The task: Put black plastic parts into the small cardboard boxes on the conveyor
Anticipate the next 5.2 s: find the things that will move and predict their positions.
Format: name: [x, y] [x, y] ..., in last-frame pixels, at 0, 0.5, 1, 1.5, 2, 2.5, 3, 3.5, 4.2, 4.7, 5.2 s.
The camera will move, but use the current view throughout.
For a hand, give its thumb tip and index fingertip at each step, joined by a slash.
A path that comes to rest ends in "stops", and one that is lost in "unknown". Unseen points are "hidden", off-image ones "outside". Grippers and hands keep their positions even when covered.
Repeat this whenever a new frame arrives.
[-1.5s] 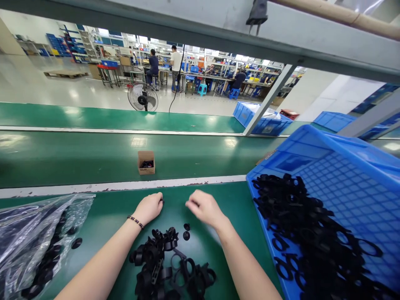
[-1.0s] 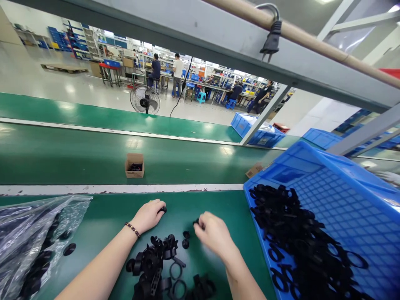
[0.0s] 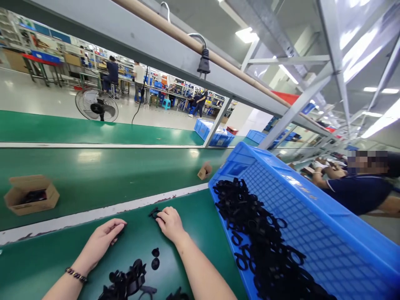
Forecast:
black plastic ring clamp: [154, 213] [158, 212] [192, 184] [186, 173] hidden hidden hidden hidden hidden hidden hidden
small black round cap: hidden hidden hidden hidden hidden [131, 222] [159, 183] [147, 177] hidden hidden hidden
black plastic ring clamp: hidden hidden hidden hidden hidden hidden hidden hidden outside [167, 295] [172, 272]
black plastic ring clamp: hidden hidden hidden hidden hidden hidden hidden hidden hidden [176, 287] [175, 264]
left hand: [125, 224]/[127, 222] [127, 225]/[128, 224] [127, 225]/[129, 227] [128, 224]/[130, 227] [128, 224]/[129, 227] [128, 224]/[131, 222] [130, 223]/[134, 221] [130, 223]/[134, 222] [134, 276]/[145, 263] [128, 231]/[131, 237] [131, 237]/[134, 238]
right hand: [158, 219]/[157, 217] [162, 216]/[158, 215] [195, 188]/[191, 186] [189, 176]/[187, 176] [181, 181]/[176, 172] [125, 232]/[128, 221] [158, 186]/[158, 181] [153, 175]/[148, 172] [171, 288]/[163, 268] [174, 287]/[169, 285] [175, 263]/[171, 266]

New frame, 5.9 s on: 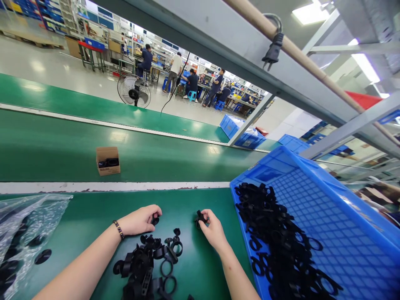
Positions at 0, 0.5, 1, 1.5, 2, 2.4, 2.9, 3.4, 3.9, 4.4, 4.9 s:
small black round cap: [155, 221] [157, 213] [157, 213] [157, 214] [155, 204] [157, 202] [154, 202] [155, 198] [156, 196] [151, 203] [152, 200]
small black round cap: hidden [154, 222] [154, 223] [154, 224] [158, 212] stops
black plastic ring clamp: [206, 219] [210, 212] [207, 209] stops
black plastic ring clamp: [190, 298] [190, 298] [190, 298] [192, 277] [170, 196] stops
black plastic ring clamp: [177, 247] [177, 247] [177, 247] [177, 247] [177, 247] [177, 247] [179, 247] [180, 197] [172, 215] stops
left hand: [153, 227]/[160, 218] [153, 221]/[157, 222] [153, 222]/[151, 222] [155, 220]/[151, 223] [155, 203]/[152, 206] [155, 202]/[152, 205] [153, 200]/[150, 204] [151, 200]/[152, 200] [150, 201]/[151, 203] [150, 202]/[151, 204] [151, 199]/[155, 199]
right hand: [202, 220]/[201, 214] [209, 212]/[206, 208] [208, 216]/[207, 208] [202, 287]/[198, 288] [173, 202]/[171, 202] [171, 201]/[170, 197] [187, 250]/[178, 247] [185, 201]/[183, 203] [181, 228]/[179, 230] [158, 191]/[160, 191] [157, 199]/[156, 201]

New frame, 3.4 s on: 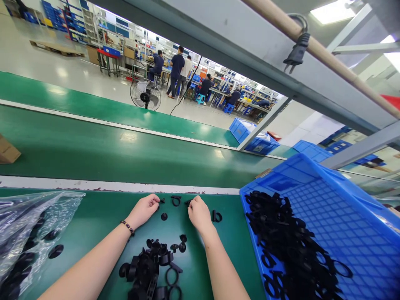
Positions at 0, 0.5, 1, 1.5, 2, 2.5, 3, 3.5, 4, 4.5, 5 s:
black plastic ring clamp: [176, 201] [176, 201] [176, 201] [176, 200] [176, 200] [177, 195] [178, 192] [179, 192] [180, 191] [206, 169] [194, 168]
black plastic ring clamp: [188, 203] [179, 223] stops
right hand: [192, 207]/[191, 209] [188, 236]/[185, 238] [165, 194]/[167, 195] [164, 203]/[163, 205] [176, 204]/[177, 202] [179, 199]/[175, 198] [181, 194]/[180, 195] [183, 196]/[179, 196] [185, 196]/[180, 195] [209, 172]/[206, 171] [200, 173]/[195, 166]

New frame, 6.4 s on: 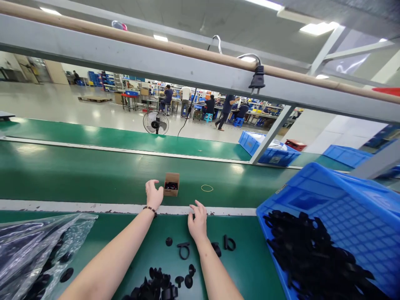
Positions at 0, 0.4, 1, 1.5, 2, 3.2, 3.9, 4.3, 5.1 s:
small black round cap: [169, 241] [169, 241] [169, 241] [168, 242] [162, 233] [165, 228] stops
black plastic ring clamp: [184, 250] [184, 250] [184, 250] [184, 250] [181, 234] hidden hidden [180, 232] [177, 222]
small black round cap: hidden hidden [165, 252] [173, 250] stops
left hand: [160, 187]/[159, 182] [156, 240]/[156, 245] [159, 250]/[160, 260] [165, 241]/[165, 243] [162, 229]/[164, 232] [165, 228]/[166, 228] [164, 227]/[164, 230] [161, 224]/[162, 227] [161, 224]/[162, 226]
right hand: [193, 213]/[190, 207] [189, 215]/[186, 214] [185, 217]/[184, 220] [185, 218]/[184, 222] [187, 232]/[182, 232] [169, 228]/[166, 229] [169, 228]/[166, 225] [179, 235]/[179, 232] [177, 227]/[177, 223]

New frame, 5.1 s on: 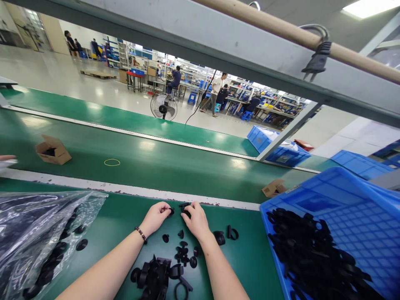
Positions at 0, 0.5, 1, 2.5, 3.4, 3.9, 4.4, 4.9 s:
black plastic ring clamp: [186, 209] [186, 209] [184, 207] [184, 205] [209, 188] [205, 177] [196, 174] hidden
right hand: [185, 214]/[185, 210] [185, 212]/[186, 214] [185, 212]/[185, 210] [187, 210]/[184, 210] [212, 193]/[207, 191] [210, 181]/[206, 180] [199, 183]/[194, 173] [188, 186]/[183, 172]

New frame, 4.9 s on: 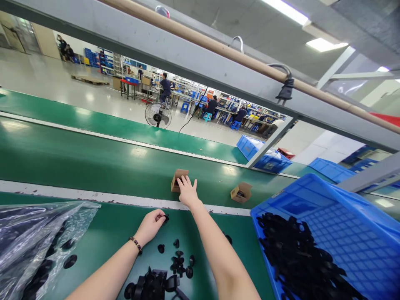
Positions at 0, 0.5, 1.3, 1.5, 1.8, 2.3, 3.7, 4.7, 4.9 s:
small black round cap: [166, 218] [170, 177] hidden hidden hidden hidden hidden hidden hidden
black plastic ring clamp: [214, 245] [214, 245] [214, 245] [214, 245] [211, 245] [204, 191] hidden hidden hidden
small black round cap: [176, 243] [176, 243] [176, 243] [177, 243] [175, 243] [170, 233] [163, 216] [169, 227] [167, 225]
left hand: [165, 217]/[165, 220] [170, 177]/[170, 178] [171, 245]/[174, 244] [178, 244]/[182, 245] [174, 244]/[177, 246] [172, 231]/[172, 235] [168, 216]/[170, 220] [168, 224]/[168, 230] [167, 223]/[167, 227]
right hand: [182, 193]/[178, 179] [190, 212]/[186, 205] [191, 211]/[187, 208] [207, 217]/[204, 214] [215, 249]/[214, 250] [203, 197]/[203, 199] [195, 206]/[192, 199] [214, 218]/[211, 220] [233, 244]/[228, 245]

